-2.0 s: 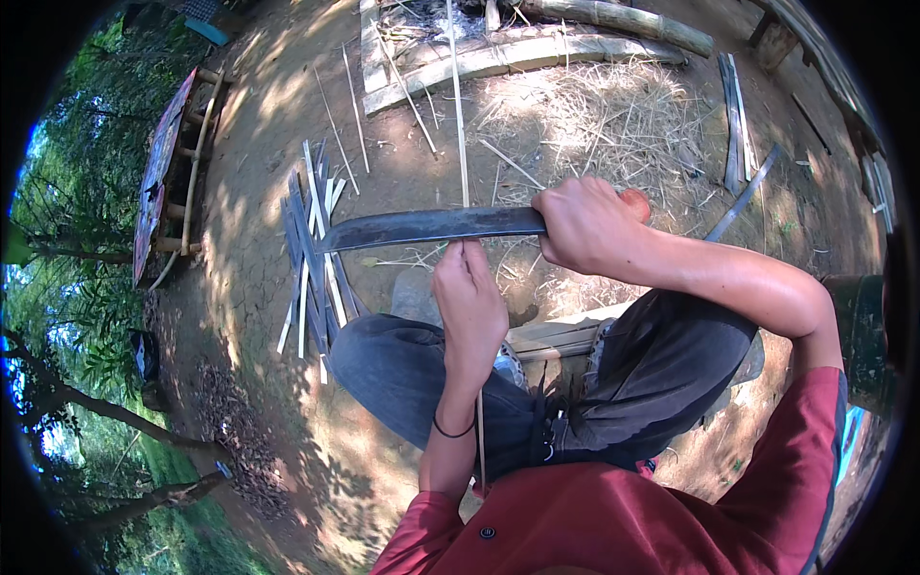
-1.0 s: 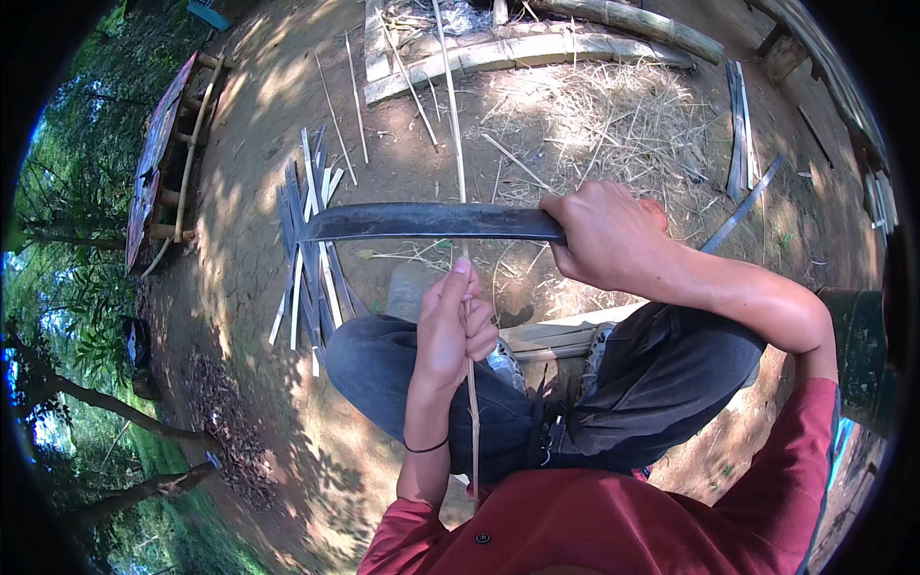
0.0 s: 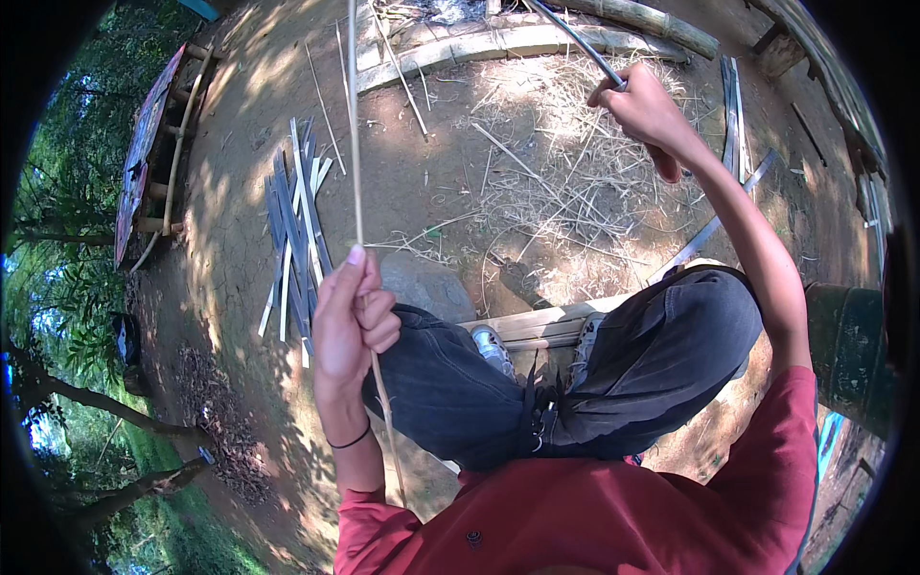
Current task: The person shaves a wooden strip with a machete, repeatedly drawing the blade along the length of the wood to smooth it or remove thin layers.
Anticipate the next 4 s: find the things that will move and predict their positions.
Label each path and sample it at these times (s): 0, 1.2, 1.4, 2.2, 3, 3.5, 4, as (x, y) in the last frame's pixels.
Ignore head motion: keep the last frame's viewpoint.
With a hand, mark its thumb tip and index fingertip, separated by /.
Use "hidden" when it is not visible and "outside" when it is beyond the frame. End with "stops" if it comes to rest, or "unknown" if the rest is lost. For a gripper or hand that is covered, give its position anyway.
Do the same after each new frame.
machete with reddish wooden handle: (592, 55) (410, 220) (433, 213) (399, 250) (354, 304) (385, 296) (355, 310)
long thin wooden strip: (359, 237) (309, 336) (312, 289) (259, 332) (284, 340) (298, 333) (283, 346)
left hand: (348, 247)/(360, 293) (405, 269)/(403, 290) (363, 239)/(352, 238) (271, 322)/(302, 322) (276, 348)/(308, 330) (291, 339)/(320, 328) (252, 376)/(286, 348)
right hand: (613, 97)/(605, 101) (423, 265)/(426, 261) (425, 261)/(431, 261) (403, 292)/(405, 275) (377, 319)/(403, 336) (403, 307)/(430, 330) (375, 322)/(409, 344)

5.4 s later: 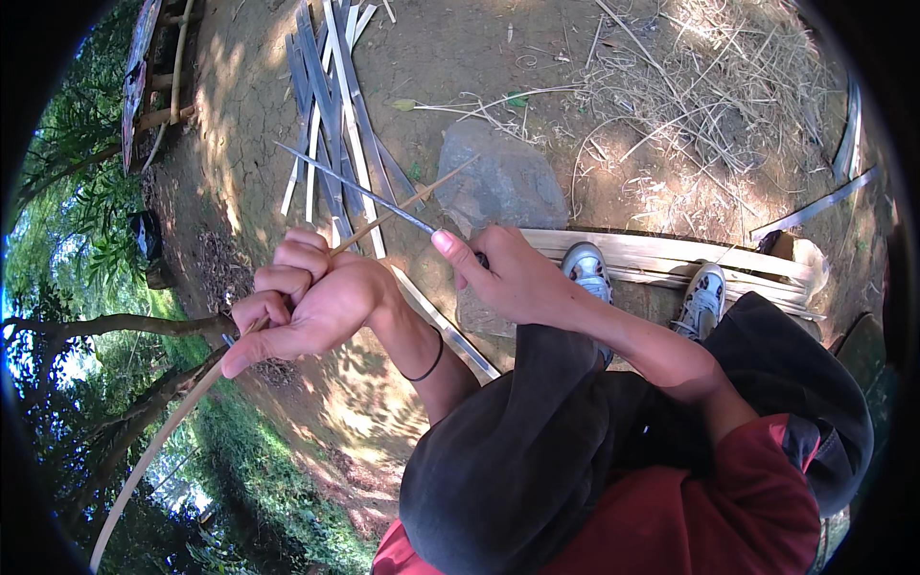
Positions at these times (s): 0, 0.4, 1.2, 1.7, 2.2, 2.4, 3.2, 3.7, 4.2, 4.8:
machete with reddish wooden handle: (400, 213) (392, 215) (424, 198) (431, 197) (434, 181) (402, 199) (458, 181) (401, 210) (543, 119) hidden
long thin wooden strip: (273, 313) (261, 325) (274, 318) (283, 318) (276, 315) (271, 318) (266, 310) (271, 284) (430, 188) outside
left hand: (232, 388)/(278, 312) (227, 381)/(277, 319) (236, 381)/(288, 314) (242, 388)/(295, 314) (237, 387)/(291, 313) (233, 386)/(286, 314) (222, 370)/(286, 307) (208, 324)/(282, 290) (267, 287)/(327, 264) (211, 354)/(306, 275)
right hand: (444, 235)/(478, 281) (430, 242)/(485, 273) (449, 218)/(497, 259) (454, 213)/(497, 262) (460, 207)/(501, 250) (442, 226)/(493, 261) (471, 203)/(504, 246) (439, 255)/(482, 281) (487, 155)/(480, 186) outside

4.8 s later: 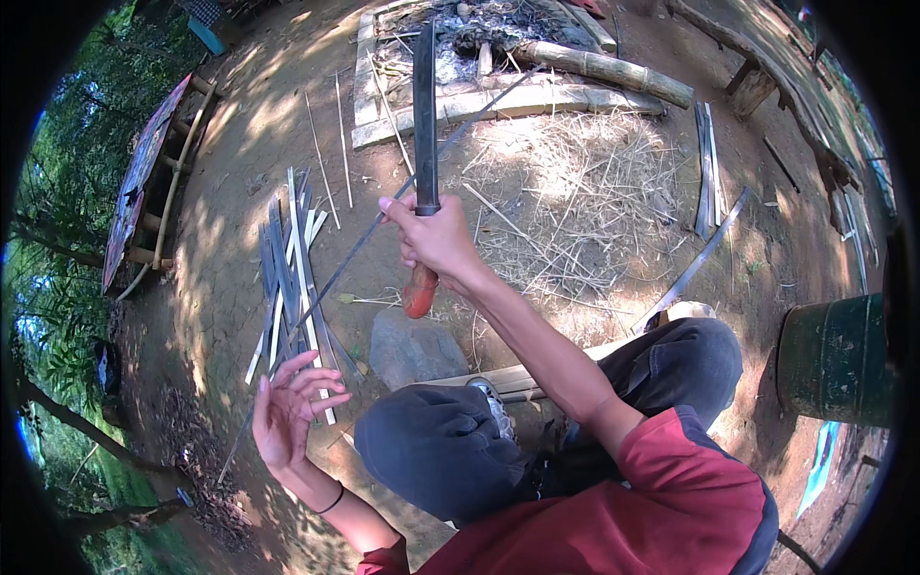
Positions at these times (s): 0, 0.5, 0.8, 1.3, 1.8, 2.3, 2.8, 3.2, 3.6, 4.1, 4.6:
machete with reddish wooden handle: (427, 170) (444, 89) (468, 74) (456, 144) (435, 222) (452, 223) (445, 221) (445, 255) (466, 194) (436, 222) (457, 274)
long thin wooden strip: (371, 227) (380, 209) (441, 225) (445, 227) (440, 254) (437, 259) (455, 256) (459, 272) (460, 270) (457, 268) (457, 292)
left hand: (255, 373)/(306, 350) (347, 264)/(381, 278) (436, 249)/(478, 252) (440, 226)/(452, 247) (432, 248)/(445, 276) (433, 264)/(446, 291) (452, 255)/(468, 279) (454, 262)/(471, 287) (457, 274)/(470, 302) (449, 269)/(461, 298) (448, 281)/(453, 305)
right hand: (384, 203)/(391, 222) (404, 145)/(413, 164) (443, 128)/(442, 147) (483, 170)/(512, 225) (465, 243)/(525, 260) (475, 223)/(530, 226) (470, 238)/(524, 246) (469, 276)/(516, 259) (491, 207)/(539, 213) (477, 242)/(535, 256) (476, 291)/(535, 283)

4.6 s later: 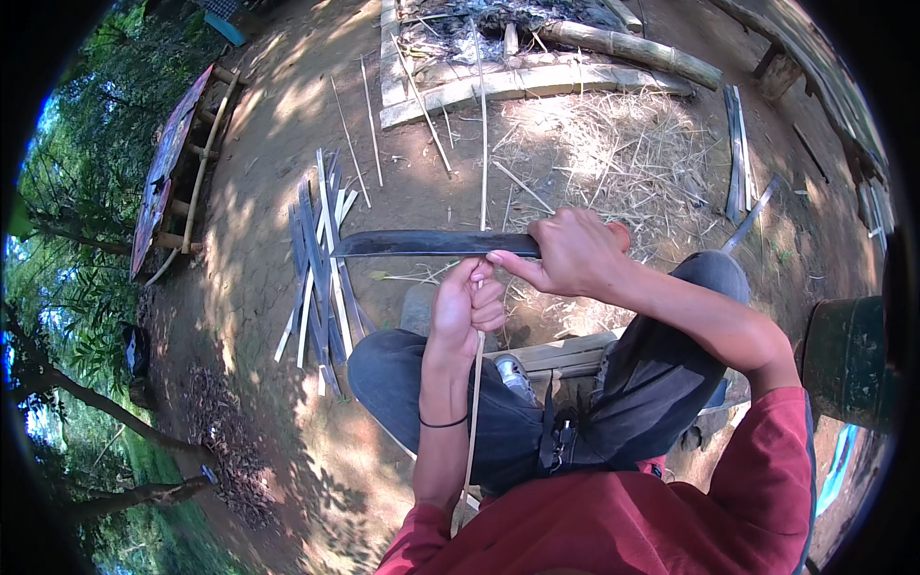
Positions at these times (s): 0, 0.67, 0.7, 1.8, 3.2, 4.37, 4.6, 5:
machete with reddish wooden handle: (482, 244) (559, 75) (555, 77) (493, 250) (619, 95) (622, 93) (610, 109) (482, 260)
long thin wooden strip: (482, 262) (489, 259) (490, 260) (484, 279) (555, 289) (549, 264) (515, 255) (488, 238)
left hand: (473, 251)/(477, 275) (478, 282)/(479, 315) (478, 279)/(480, 312) (478, 291)/(483, 326) (516, 329)/(563, 351) (528, 331)/(545, 354) (502, 308)/(516, 337) (478, 269)/(496, 303)
right hand: (500, 260)/(560, 254) (580, 95)/(619, 143) (572, 102)/(613, 152) (512, 263)/(565, 251) (587, 106)/(560, 111) (586, 112)/(564, 113) (590, 146)/(571, 149) (556, 280)/(563, 274)

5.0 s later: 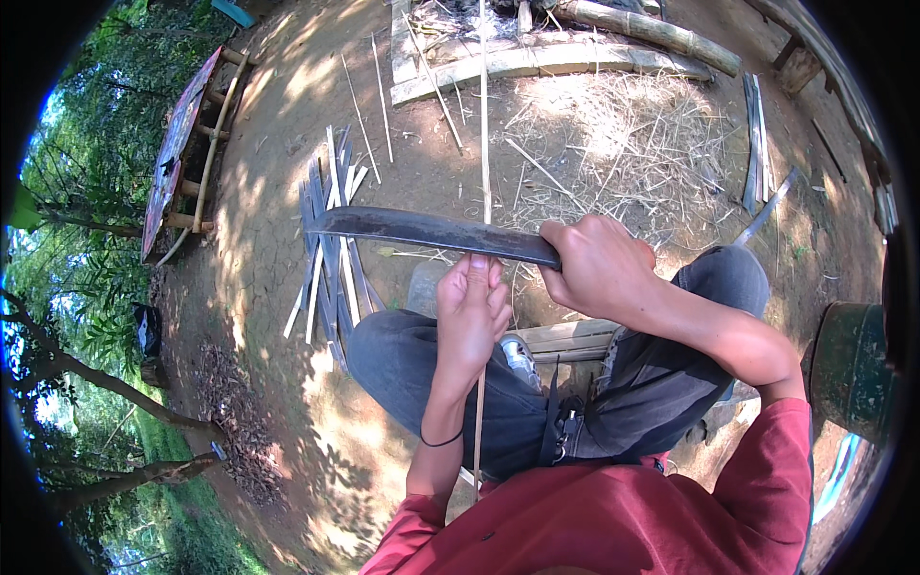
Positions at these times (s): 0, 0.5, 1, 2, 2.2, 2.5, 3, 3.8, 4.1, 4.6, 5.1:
machete with reddish wooden handle: (482, 239) (597, 59) (489, 227) (502, 134) (480, 244) (555, 105) (497, 242) (494, 248) (492, 256) (509, 158) (524, 147)
long thin wooden strip: (487, 216) (510, 249) (492, 204) (468, 222) (479, 219) (517, 239) (511, 217) (486, 221) (491, 227) (485, 237) (505, 255)
left hand: (477, 248)/(494, 284) (488, 277)/(501, 310) (484, 240)/(503, 272) (457, 254)/(459, 281) (467, 255)/(462, 275) (494, 282)/(492, 312) (490, 265)/(494, 301) (484, 261)/(504, 284) (487, 268)/(499, 293) (487, 282)/(500, 309) (499, 302)/(514, 336)
right hand: (559, 262)/(567, 255) (615, 117)/(624, 129) (561, 243)/(568, 235) (568, 183)/(577, 190) (555, 252)/(566, 246) (599, 169)/(609, 179) (572, 251)/(579, 246) (564, 259)/(575, 253) (559, 257)/(569, 250) (575, 199)/(581, 210) (585, 185)/(591, 190)

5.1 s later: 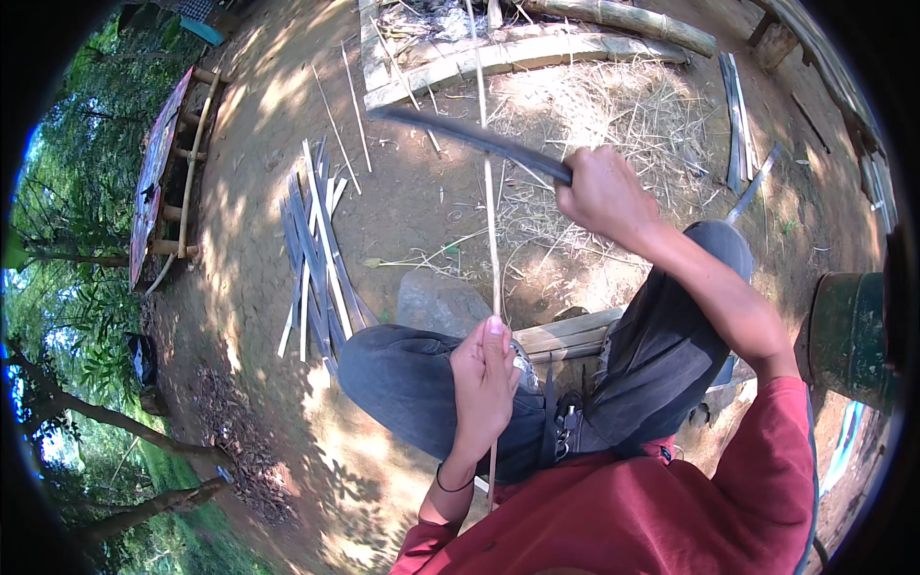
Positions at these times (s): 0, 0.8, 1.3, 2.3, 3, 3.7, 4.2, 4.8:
machete with reddish wooden handle: (506, 149) (564, 96) (503, 140) (514, 101) (478, 189) (550, 84) (570, 91) (536, 113)
long thin wooden strip: (494, 266) (538, 226) (504, 219) (503, 228) (462, 221) (521, 173) (539, 175) (508, 179)
left hand: (493, 314)/(510, 347) (526, 253)/(553, 284) (496, 229)/(516, 268) (489, 240)/(507, 278) (467, 228)/(481, 268) (503, 230)/(505, 271) (528, 212)/(540, 247) (504, 180)/(519, 213)
right hand: (572, 185)/(578, 189) (536, 135)/(514, 157) (547, 194)/(548, 192) (579, 150)/(581, 156) (563, 183)/(574, 187) (537, 151)/(539, 164) (544, 153)/(562, 171) (582, 174)/(578, 161)

